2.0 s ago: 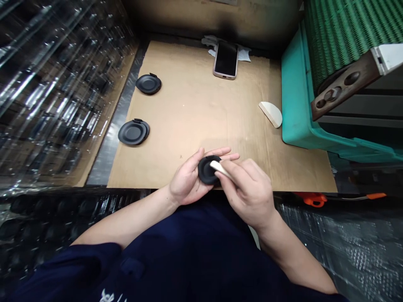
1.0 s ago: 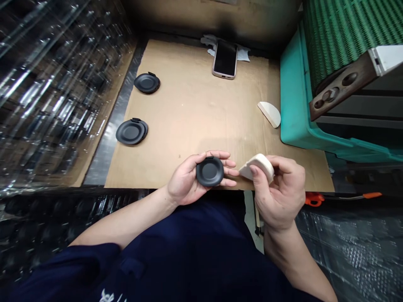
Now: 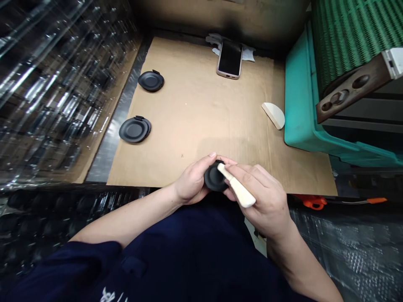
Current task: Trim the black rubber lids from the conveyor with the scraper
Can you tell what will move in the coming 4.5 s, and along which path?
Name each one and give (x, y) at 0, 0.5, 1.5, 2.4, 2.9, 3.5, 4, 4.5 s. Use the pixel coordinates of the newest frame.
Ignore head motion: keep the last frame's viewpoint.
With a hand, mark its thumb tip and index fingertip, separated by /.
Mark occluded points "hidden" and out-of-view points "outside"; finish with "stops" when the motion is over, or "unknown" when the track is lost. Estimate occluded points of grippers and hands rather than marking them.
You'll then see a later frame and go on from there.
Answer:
black rubber lid: (215, 176) (216, 177) (215, 174) (214, 174) (213, 173) (210, 170) stops
cream half-round scraper: (237, 186) (237, 188) (255, 191) (244, 195) (239, 193) (210, 214) (194, 210) (212, 230)
left hand: (216, 152)/(236, 164) (218, 151)/(238, 165) (212, 152)/(238, 155) (213, 157)/(237, 156) (211, 155)/(234, 156) (207, 152)/(233, 152) (200, 144)/(231, 162) (205, 150)/(230, 156)
right hand: (236, 185)/(225, 166) (235, 185)/(223, 168) (240, 191)/(241, 175) (237, 193)/(234, 177) (234, 193)/(228, 178) (219, 204)/(203, 189) (202, 207)/(188, 188) (215, 217)/(196, 206)

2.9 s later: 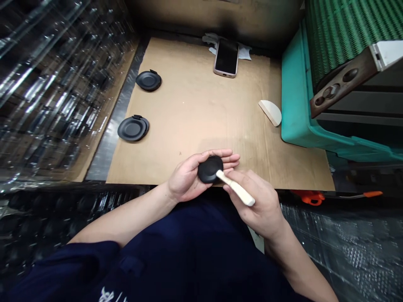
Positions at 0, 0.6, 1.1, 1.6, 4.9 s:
black rubber lid: (210, 169) (207, 167) (209, 167) (206, 167) (171, 127)
cream half-round scraper: (236, 188) (208, 210) (192, 205) (210, 225) hidden
left hand: (208, 152)/(230, 152) (204, 149)/(229, 148) (197, 141)/(227, 158) (202, 146)/(226, 152) (183, 134)/(182, 111)
right hand: (231, 188)/(225, 173) (217, 200)/(200, 185) (200, 203)/(185, 185) (212, 213)/(194, 201) unknown

